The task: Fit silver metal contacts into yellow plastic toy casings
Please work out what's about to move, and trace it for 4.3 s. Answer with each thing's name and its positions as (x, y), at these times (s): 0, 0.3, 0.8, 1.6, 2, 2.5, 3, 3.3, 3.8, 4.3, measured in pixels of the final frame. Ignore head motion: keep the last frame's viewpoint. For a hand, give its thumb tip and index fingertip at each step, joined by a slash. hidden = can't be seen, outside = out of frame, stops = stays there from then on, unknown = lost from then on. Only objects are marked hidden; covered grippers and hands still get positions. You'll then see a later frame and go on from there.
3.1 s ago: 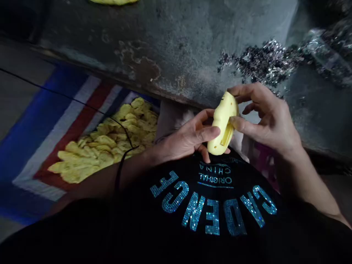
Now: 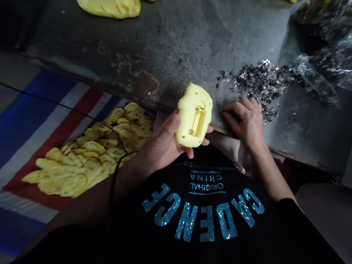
yellow plastic toy casing: (194, 116) (203, 128) (205, 137) (207, 138) (207, 137) (211, 139) (216, 141) (220, 141) (223, 145) (225, 143)
small silver metal contact: hidden (220, 123) (218, 129) (216, 128) (215, 128) (220, 134) (227, 137) (231, 137) (235, 140) (234, 140)
left hand: (179, 112)/(201, 111) (189, 123)/(212, 126) (192, 130)/(219, 135) (195, 125)/(222, 135) (193, 121)/(223, 133) (197, 126)/(228, 131) (200, 133)/(225, 134) (208, 134)/(230, 133) (214, 135)/(235, 136) (218, 142)/(227, 129)
right hand: (224, 112)/(225, 112) (225, 127)/(223, 126) (222, 133)/(220, 130) (213, 140)/(222, 137) (224, 138)/(215, 132) (231, 144)/(221, 136) (239, 147)/(230, 144) (242, 146)/(235, 143) (246, 149)/(240, 146) (240, 146)/(246, 124)

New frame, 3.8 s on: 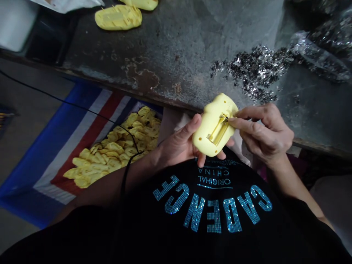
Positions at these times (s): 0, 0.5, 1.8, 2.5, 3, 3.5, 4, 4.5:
yellow plastic toy casing: (216, 125) (216, 122) (225, 122) (222, 119) (150, 124) hidden hidden hidden
yellow plastic toy casing: (118, 18) (118, 18) (118, 18) (118, 18) (118, 18) (117, 17) (191, 71) (196, 109)
left hand: (201, 111)/(230, 120) (202, 114)/(221, 113) (219, 152)/(222, 112) (217, 154)/(217, 122) (155, 139)/(132, 123) (119, 116)/(120, 110) (183, 95)/(185, 87) (192, 104)/(181, 107)
right hand: (238, 127)/(229, 122) (232, 124)/(233, 100) (226, 130)/(249, 90) (229, 130)/(253, 90) (200, 71)/(188, 38) (127, 31)/(144, 31) (198, 86)/(202, 93) (264, 112)/(261, 113)

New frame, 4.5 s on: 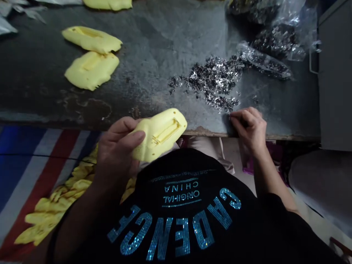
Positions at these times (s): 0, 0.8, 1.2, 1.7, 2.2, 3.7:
yellow plastic toy casing: (158, 135) (169, 144) (166, 143) (152, 150) (146, 153) (149, 157)
small silver metal contact: hidden (215, 118) (210, 119) (190, 129) stops
left hand: (150, 132)/(139, 137) (162, 137)/(161, 138) (164, 131)/(160, 138) (160, 137)/(155, 146) (158, 138)/(154, 147) (161, 144)/(157, 152)
right hand: (231, 118)/(229, 119) (218, 123)/(216, 119) (214, 123)/(212, 123) (198, 136)/(190, 136) (195, 138)/(182, 136) (200, 135)/(184, 133)

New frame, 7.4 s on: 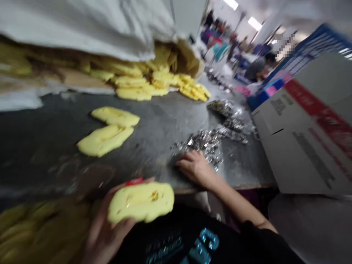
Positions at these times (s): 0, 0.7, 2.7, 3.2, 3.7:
yellow plastic toy casing: hidden (155, 207) hidden (167, 222) (171, 218)
right hand: (179, 167)/(177, 163) (179, 172)/(181, 169) (190, 213)/(185, 216) (190, 218)/(178, 220) (193, 214)/(182, 217)

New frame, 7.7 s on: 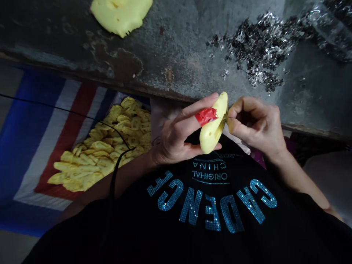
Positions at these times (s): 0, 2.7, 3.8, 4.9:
yellow plastic toy casing: hidden (226, 106) (226, 119) hidden
right hand: (224, 120)/(232, 123) (233, 100)/(257, 57) (231, 118)/(237, 87) (219, 74)/(224, 80)

